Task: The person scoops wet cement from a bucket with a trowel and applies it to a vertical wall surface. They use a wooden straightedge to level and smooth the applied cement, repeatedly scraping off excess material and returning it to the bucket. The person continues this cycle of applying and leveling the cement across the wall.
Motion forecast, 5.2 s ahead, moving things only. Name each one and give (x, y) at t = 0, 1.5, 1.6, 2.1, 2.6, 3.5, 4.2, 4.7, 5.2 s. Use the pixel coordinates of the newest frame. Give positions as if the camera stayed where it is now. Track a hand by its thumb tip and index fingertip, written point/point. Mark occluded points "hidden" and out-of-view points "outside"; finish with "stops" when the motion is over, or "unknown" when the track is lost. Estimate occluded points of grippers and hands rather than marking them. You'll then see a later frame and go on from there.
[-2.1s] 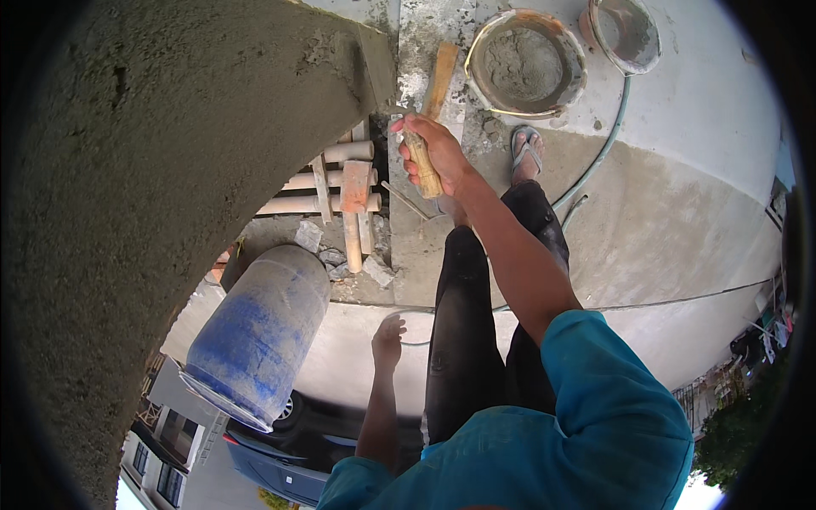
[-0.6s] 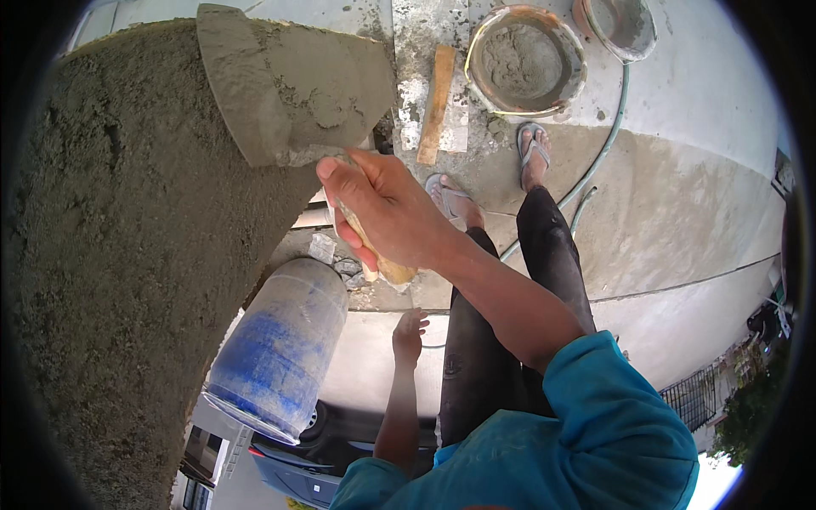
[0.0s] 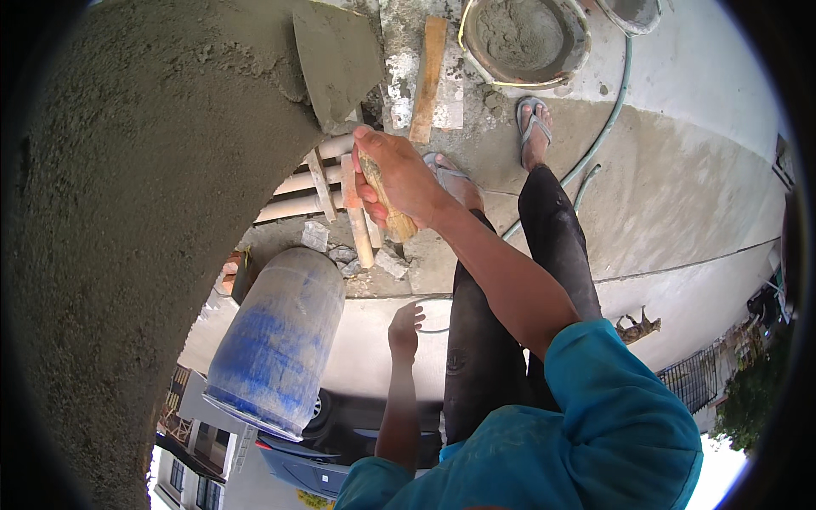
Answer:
steel trowel with wooden handle: (349, 121) (556, 52) (537, 45) (513, 144) (120, 489) hidden (89, 305) hidden (273, 206)
left hand: (409, 307)/(415, 303) (438, 296)/(445, 294) (436, 296)/(444, 294) (257, 375)/(240, 352) unknown
right hand: (360, 129)/(361, 167) (572, 61)/(574, 69) (565, 61)/(565, 68) (549, 257)/(519, 227) outside/(142, 401) unknown

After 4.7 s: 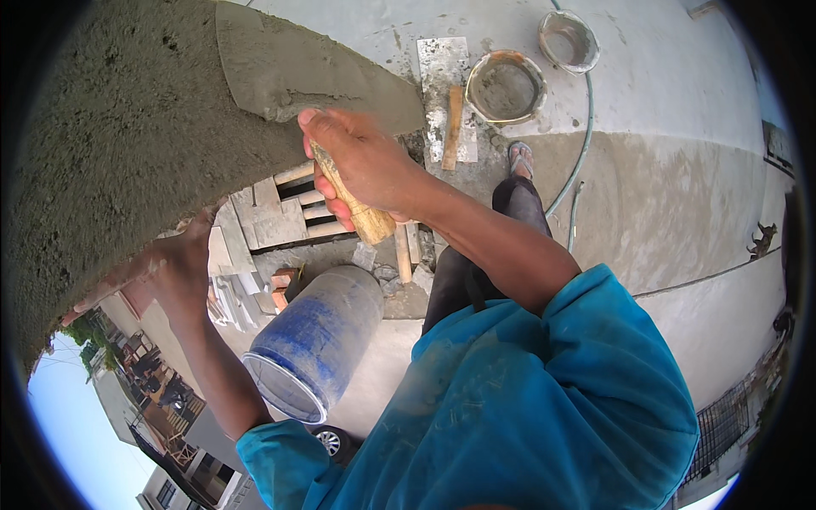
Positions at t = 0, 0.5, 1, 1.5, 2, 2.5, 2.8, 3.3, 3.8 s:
steel trowel with wooden handle: (300, 117) (402, 114) (398, 117) (357, 96) (338, 117) (353, 120) (285, 121) (526, 87) (512, 101)
left hand: (210, 217)/(153, 215) (206, 205)/(165, 205) (202, 214)/(133, 222) (206, 216)/(133, 221) (211, 214)/(157, 224) (208, 216)/(181, 228) (206, 206)/(188, 230) (187, 264)/(164, 257) (478, 123)/(458, 116)
right hand: (307, 116)/(315, 158) (411, 126)/(418, 126) (405, 124)/(403, 148) (378, 90)/(374, 123) (356, 113)/(353, 150) (362, 117)/(359, 149) (302, 119)/(305, 166) (527, 123)/(532, 110) (531, 107)/(531, 102)

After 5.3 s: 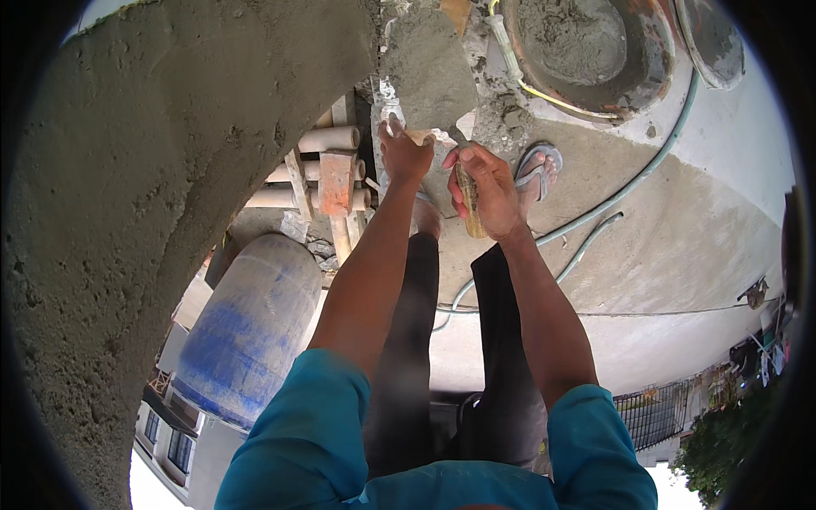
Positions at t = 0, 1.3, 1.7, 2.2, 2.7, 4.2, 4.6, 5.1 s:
steel trowel with wooden handle: (444, 108) (385, 38) (356, 37) (390, 63) (383, 87) (381, 90) (389, 63) (344, 55)
short wooden straightedge: (451, 25) (494, 86) stops
left hand: (428, 138)/(397, 120) (401, 332)/(394, 312) (399, 328)/(394, 309) (398, 330)/(394, 312) (396, 328)/(392, 310) stops
right hand: (467, 148)/(447, 166) (395, 43)/(387, 58) (368, 52)/(369, 70) (400, 68)/(394, 88) (397, 93)/(392, 121) (396, 105)/(401, 111) (399, 74)/(396, 83) (356, 85)/(362, 97)

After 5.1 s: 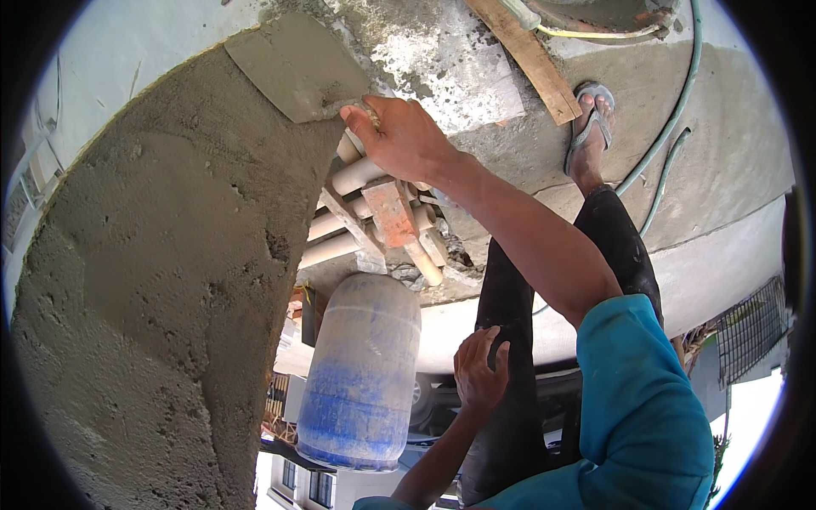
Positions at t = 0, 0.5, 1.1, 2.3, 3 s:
steel trowel with wooden handle: (319, 89) (322, 69) hidden (498, 64) (452, 180)
left hand: (505, 344)/(496, 329) (503, 338)/(492, 325) (589, 65)/(520, 59) (500, 167)/(475, 148) (525, 356)/(507, 339)
right hand: (349, 116)/(366, 122) (346, 89)/(358, 103) unknown

